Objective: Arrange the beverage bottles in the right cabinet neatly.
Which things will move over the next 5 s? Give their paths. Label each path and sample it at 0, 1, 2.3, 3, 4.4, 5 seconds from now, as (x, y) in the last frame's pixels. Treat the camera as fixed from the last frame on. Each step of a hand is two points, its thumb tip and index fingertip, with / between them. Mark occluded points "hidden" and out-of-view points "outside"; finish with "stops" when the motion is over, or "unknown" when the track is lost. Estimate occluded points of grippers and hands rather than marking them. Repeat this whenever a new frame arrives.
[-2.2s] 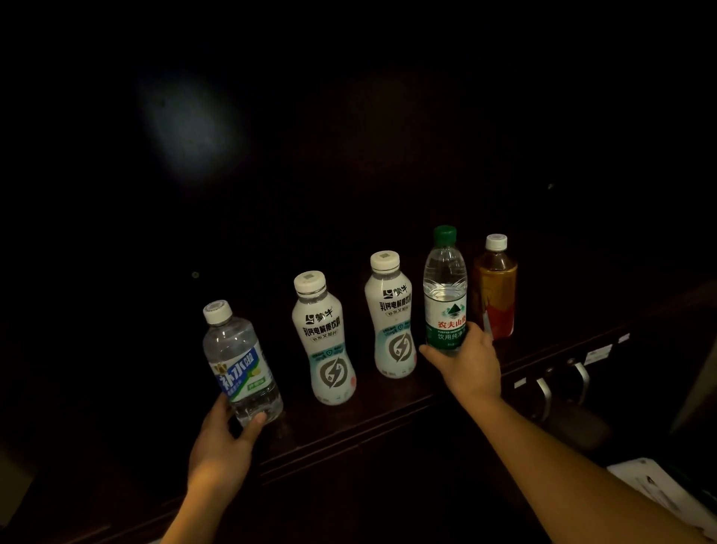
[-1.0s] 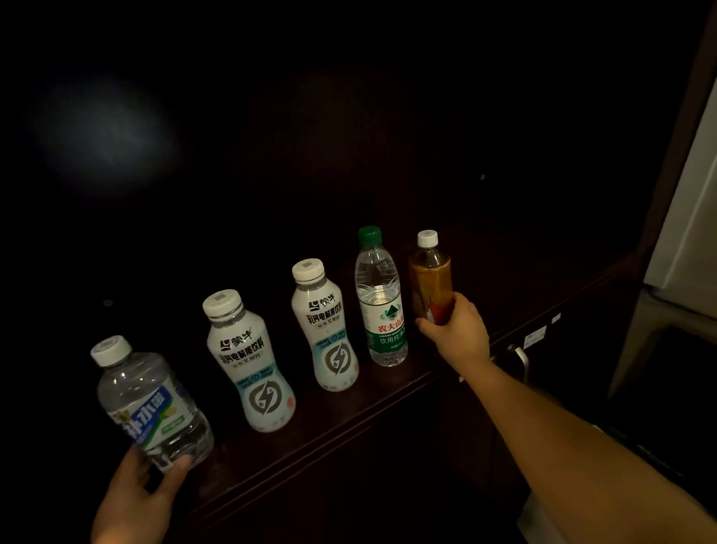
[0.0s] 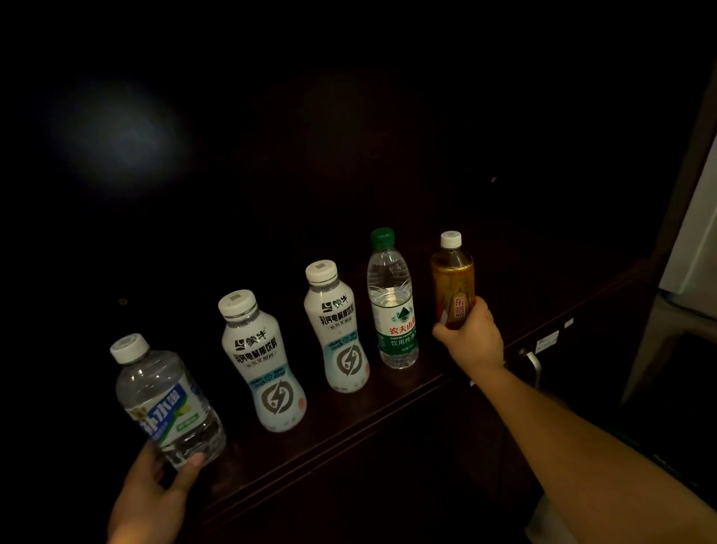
white Mengniu drink bottle: (262, 363) (262, 363) (237, 368) (223, 377) stops
white Mengniu drink bottle: (336, 328) (336, 328) (336, 328) (336, 328) (279, 350) (278, 354)
left hand: (206, 462)/(173, 433) (205, 452)/(175, 423) (198, 452)/(165, 422) stops
right hand: (432, 324)/(465, 305) (423, 365)/(444, 333) (233, 431)/(245, 399) (291, 408)/(310, 376) (276, 412)/(292, 381) (331, 365)/(361, 331)

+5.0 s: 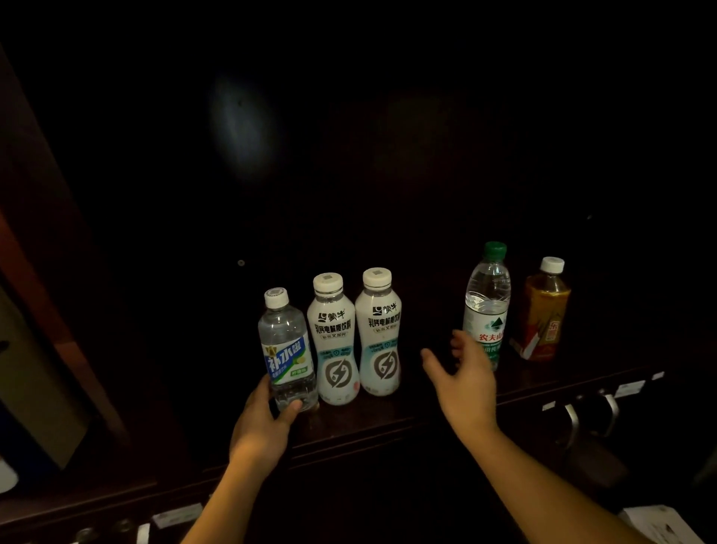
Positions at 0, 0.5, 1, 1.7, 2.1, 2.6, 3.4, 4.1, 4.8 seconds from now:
green-capped water bottle: (487, 306) (486, 309) (454, 313) (425, 317) stops
amber tea bottle: (542, 311) (542, 311) (542, 311) (542, 311) (542, 311) (544, 309) (502, 315) (462, 323) (461, 323)
left hand: (298, 401)/(274, 368) (298, 400)/(274, 368) (299, 400)/(275, 368) (298, 401)/(275, 368) (297, 402)/(274, 369) (294, 405)/(274, 374) (296, 405)/(277, 373) (296, 402)/(276, 371) (280, 403)/(258, 374)
right hand: (425, 353)/(454, 331) (465, 359)/(484, 336) (438, 364)/(456, 342) (410, 370)/(428, 350) (413, 374)/(439, 343) (524, 341)/(571, 315) (482, 354)/(502, 333) (442, 365)/(463, 340) (462, 347)/(487, 338)

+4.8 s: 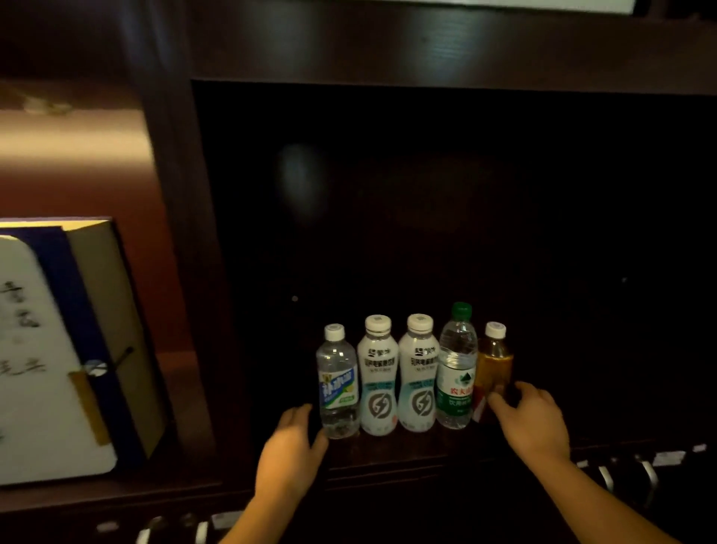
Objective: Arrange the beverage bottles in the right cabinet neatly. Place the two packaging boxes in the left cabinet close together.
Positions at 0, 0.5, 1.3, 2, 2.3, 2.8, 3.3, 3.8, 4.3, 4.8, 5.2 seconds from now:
left hand: (326, 426)/(308, 399) (142, 447)/(154, 433) outside outside outside outside outside outside outside outside outside
right hand: (493, 393)/(516, 388) (361, 411)/(365, 439) outside outside outside outside outside outside outside (35, 361)/(116, 346) (32, 360)/(105, 346)

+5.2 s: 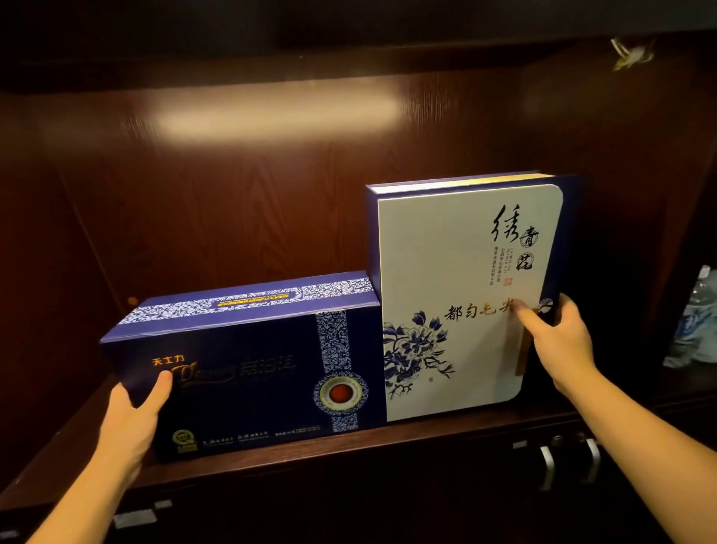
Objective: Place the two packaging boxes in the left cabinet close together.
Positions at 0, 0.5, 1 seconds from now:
dark blue packaging box: (249, 368) (269, 372) (269, 372)
left hand: (164, 373)/(149, 372) (192, 381)/(158, 388) (459, 312)/(428, 305)
right hand: (515, 299)/(542, 288) (513, 306)/(550, 292) (555, 298)/(561, 293)

